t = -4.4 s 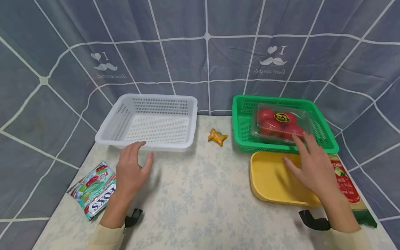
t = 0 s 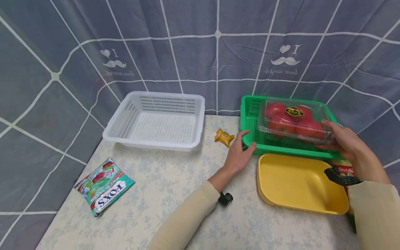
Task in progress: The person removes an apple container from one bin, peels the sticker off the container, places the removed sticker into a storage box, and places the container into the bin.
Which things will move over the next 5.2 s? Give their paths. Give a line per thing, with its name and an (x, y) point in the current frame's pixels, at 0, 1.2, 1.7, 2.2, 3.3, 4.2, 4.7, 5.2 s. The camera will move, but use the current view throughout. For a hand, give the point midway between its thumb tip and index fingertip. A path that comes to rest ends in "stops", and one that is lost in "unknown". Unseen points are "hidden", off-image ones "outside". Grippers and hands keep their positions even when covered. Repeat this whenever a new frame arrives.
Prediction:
clear plastic box of red fruit: (294, 121) (292, 121) (282, 130) (271, 138) (244, 169) (221, 184) (212, 188) (213, 192)
left hand: (251, 135) (251, 136) (243, 136) (229, 137) (200, 150) (184, 163) (180, 163) (183, 166)

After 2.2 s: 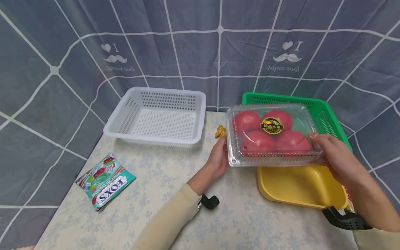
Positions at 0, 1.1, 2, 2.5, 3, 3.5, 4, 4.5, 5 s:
clear plastic box of red fruit: (273, 135) (245, 165) (222, 180) (214, 184) (214, 188) stops
round black and yellow sticker: (272, 126) (272, 126) (272, 126) (272, 126) (272, 126) (272, 126) (272, 126) (214, 180) (214, 180)
left hand: (230, 134) (201, 147) (185, 159) (182, 159) (184, 163) stops
right hand: (307, 140) (282, 162) (258, 181) (249, 194) (247, 202) (244, 182) (216, 176) (212, 178) (213, 177)

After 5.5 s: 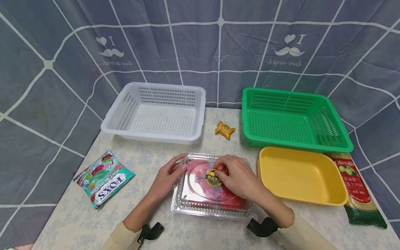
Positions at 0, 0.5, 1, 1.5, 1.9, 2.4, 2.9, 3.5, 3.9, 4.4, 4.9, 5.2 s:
round black and yellow sticker: (214, 178) (214, 178) (214, 179) (214, 182) (216, 182) (224, 180) (243, 176) (265, 170) (278, 168) (285, 170) (286, 174) (286, 174)
right hand: (213, 172) (213, 173) (213, 175) (214, 179) (216, 178) (227, 177) (245, 170) (265, 165) (277, 166) (285, 167) (284, 169) (282, 171)

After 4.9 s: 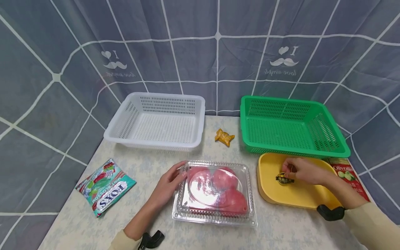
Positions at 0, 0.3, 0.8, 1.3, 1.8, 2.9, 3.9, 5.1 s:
left hand: (184, 168) (184, 168) (184, 168) (184, 168) (184, 169) (184, 169) (182, 168) (174, 151)
right hand: (283, 174) (282, 176) (280, 176) (282, 171) (271, 177) (249, 200) (245, 206) (248, 208)

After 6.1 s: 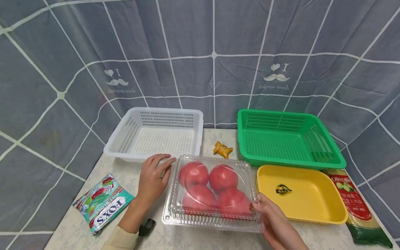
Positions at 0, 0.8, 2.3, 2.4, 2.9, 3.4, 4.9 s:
clear plastic box of red fruit: (212, 192) (197, 164) (166, 128) (166, 128) (163, 132) (164, 135) hidden
right hand: (249, 204) (237, 179) (192, 131) (190, 131) (178, 134) (184, 134) unknown

